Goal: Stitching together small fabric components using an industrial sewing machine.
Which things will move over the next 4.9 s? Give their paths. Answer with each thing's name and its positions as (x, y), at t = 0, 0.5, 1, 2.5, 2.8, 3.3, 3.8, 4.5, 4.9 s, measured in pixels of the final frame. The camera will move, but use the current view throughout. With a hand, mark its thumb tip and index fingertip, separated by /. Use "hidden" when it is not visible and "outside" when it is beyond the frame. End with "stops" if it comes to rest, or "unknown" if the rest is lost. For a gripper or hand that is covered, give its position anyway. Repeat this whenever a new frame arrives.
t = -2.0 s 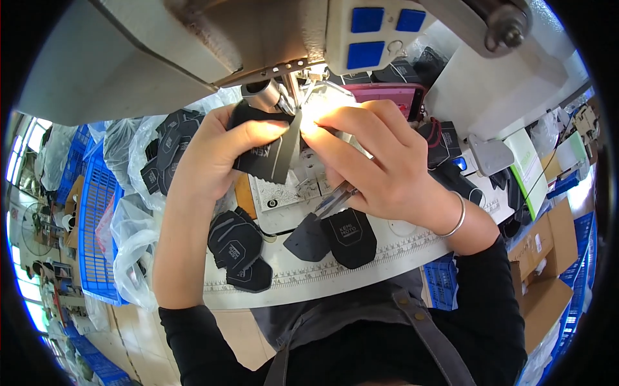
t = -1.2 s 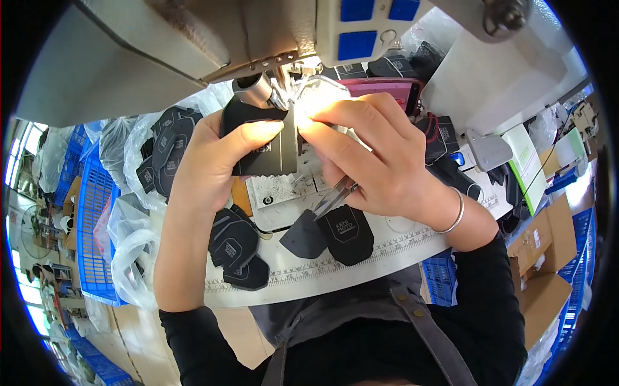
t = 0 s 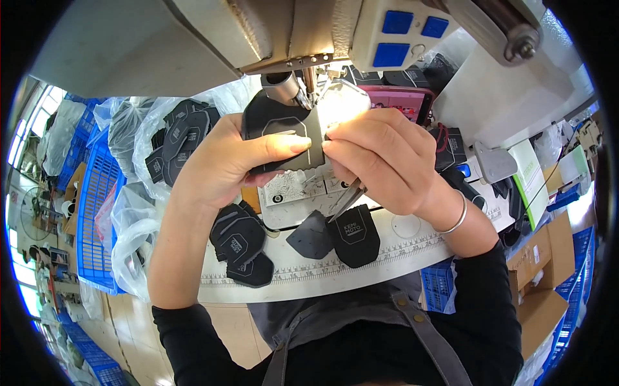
metal thread snips: (349, 197) (350, 193) (344, 193) (344, 182) (370, 190) (486, 157) (485, 158) (433, 178) (432, 176)
black logo fabric piece with gray edge strip: (282, 133) (282, 132) (281, 132) (273, 109) (276, 102) (272, 108) stops
left hand: (304, 137)/(296, 139) (301, 143)/(295, 143) (304, 139)/(297, 139) (289, 99)/(291, 105) (290, 98)/(291, 101) (284, 110)/(286, 102) (291, 112)/(292, 109) (291, 105)/(291, 106) (286, 103)/(289, 113)
right hand: (345, 151)/(342, 139) (338, 147)/(340, 140) (346, 153)/(340, 141) (343, 139)/(335, 121) (368, 147)/(360, 127) (480, 156)/(494, 165) (481, 157)/(493, 166) (409, 157)/(421, 158) (408, 159)/(419, 161)

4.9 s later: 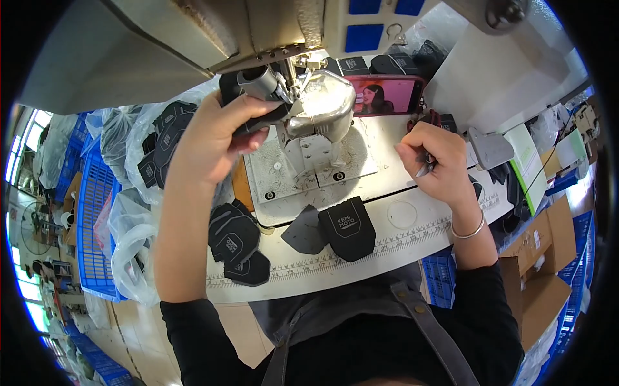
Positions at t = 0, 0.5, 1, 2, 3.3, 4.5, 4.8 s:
metal thread snips: (426, 165) (423, 167) (424, 165) (402, 172) (386, 207) (372, 216) (379, 221)
black logo fabric piece with gray edge strip: (253, 104) (248, 100) (240, 93) (262, 237) (324, 241) hidden hidden
left hand: (269, 99)/(273, 109) (268, 109)/(275, 109) (266, 95)/(262, 108) (240, 218)/(241, 192) (295, 239)/(297, 212) (309, 238)/(295, 218) (309, 240)/(297, 223)
right hand: (400, 149)/(411, 150) (396, 154)/(408, 157) (398, 152)/(409, 155) (392, 187)/(393, 156) (349, 230)/(355, 222) (359, 229)/(360, 198) (366, 229)/(362, 206)

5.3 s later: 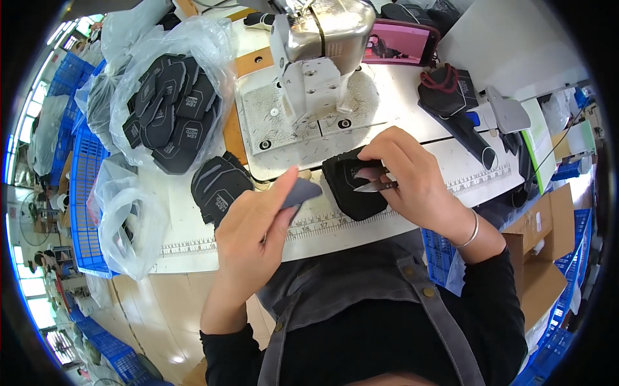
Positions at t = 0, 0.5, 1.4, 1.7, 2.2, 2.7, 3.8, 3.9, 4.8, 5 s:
metal thread snips: (377, 180) (441, 163) (444, 156) (418, 205) (357, 292) (379, 287) (402, 213) (406, 209) (403, 213) (406, 216)
plain gray fabric piece: (296, 193) (296, 198) (331, 204) (330, 197) (327, 181) (311, 172) (341, 189) (343, 191) (342, 198) (346, 202)
black fabric piece with white logo: (354, 183) (392, 155) (401, 110) (348, 240) (326, 249) hidden (323, 212) (326, 215) (318, 230) (318, 228)
left hand: (291, 210)/(293, 171) (265, 184)/(270, 147) (303, 178)/(334, 167) (311, 178)/(341, 165) (282, 174)/(315, 143) (269, 163)/(305, 135) (326, 216)/(311, 183) (324, 216)/(304, 190) (312, 217)/(300, 211) (318, 222)/(303, 218)
right hand: (383, 175)/(372, 159) (411, 157)/(406, 132) (418, 130)/(424, 120) (379, 225)/(373, 205) (367, 257)/(361, 245) (375, 264)/(359, 260) (359, 213)/(375, 202) (361, 212)/(377, 201) (352, 228)/(372, 216) (355, 227)/(374, 217)

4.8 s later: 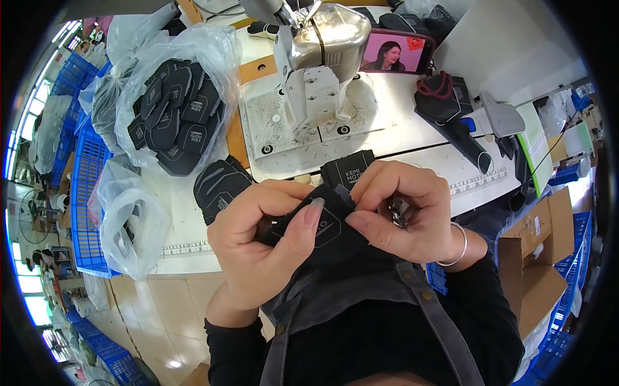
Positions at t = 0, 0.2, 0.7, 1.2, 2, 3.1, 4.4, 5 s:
metal thread snips: (399, 211) (401, 213) (398, 215) (392, 205) (387, 180) (368, 79) (388, 152) (368, 77)
plain gray fabric piece: (340, 197) (344, 200) (346, 202) (346, 202) (331, 165) hidden (325, 110) hidden
black fabric piece with white logo: (317, 227) (317, 225) (318, 223) (319, 225) (302, 194) (278, 86) (295, 116) (280, 87)
left hand: (312, 214)/(300, 208) (317, 218)/(303, 215) (316, 217)/(301, 212) (322, 219)/(305, 217) (299, 176)/(286, 180) (279, 43)/(295, 39) (288, 98)/(284, 90) (278, 45)/(297, 39)
right hand: (349, 226)/(368, 214) (352, 225)/(370, 214) (352, 224)/(372, 215) (349, 217)/(355, 197) (345, 203)/(356, 197) (320, 87)/(333, 109) (331, 144)/(365, 143) (320, 85)/(334, 113)

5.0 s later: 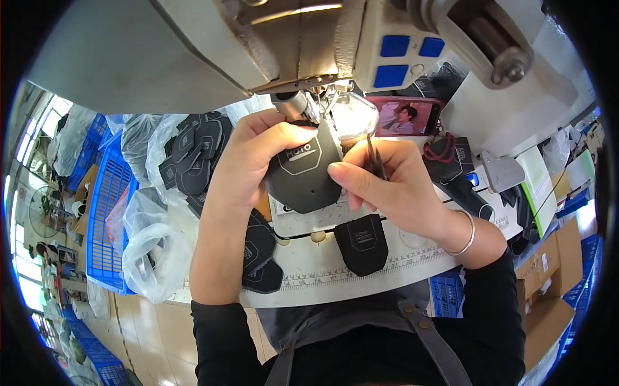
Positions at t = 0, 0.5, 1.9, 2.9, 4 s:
metal thread snips: (375, 161) (373, 165) (369, 154) (394, 150) (391, 154)
black fabric piece with white logo: (304, 168) (304, 166) (294, 151) (334, 140) (328, 144)
left hand: (303, 130)/(318, 122) (302, 130)/(315, 119) (292, 120)/(293, 119) (326, 123)/(333, 126) outside
right hand: (336, 170)/(346, 190) (335, 174)/(343, 186) (329, 159)/(339, 182) (363, 146)/(368, 163) (360, 154)/(362, 169)

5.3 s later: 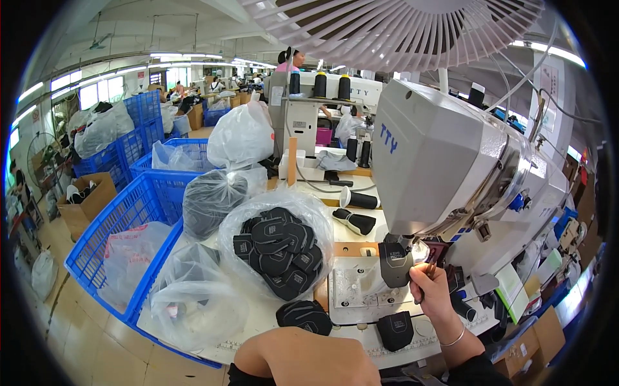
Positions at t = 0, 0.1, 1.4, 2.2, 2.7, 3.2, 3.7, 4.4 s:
left hand: outside outside outside outside outside/(337, 385) outside outside/(372, 382) outside

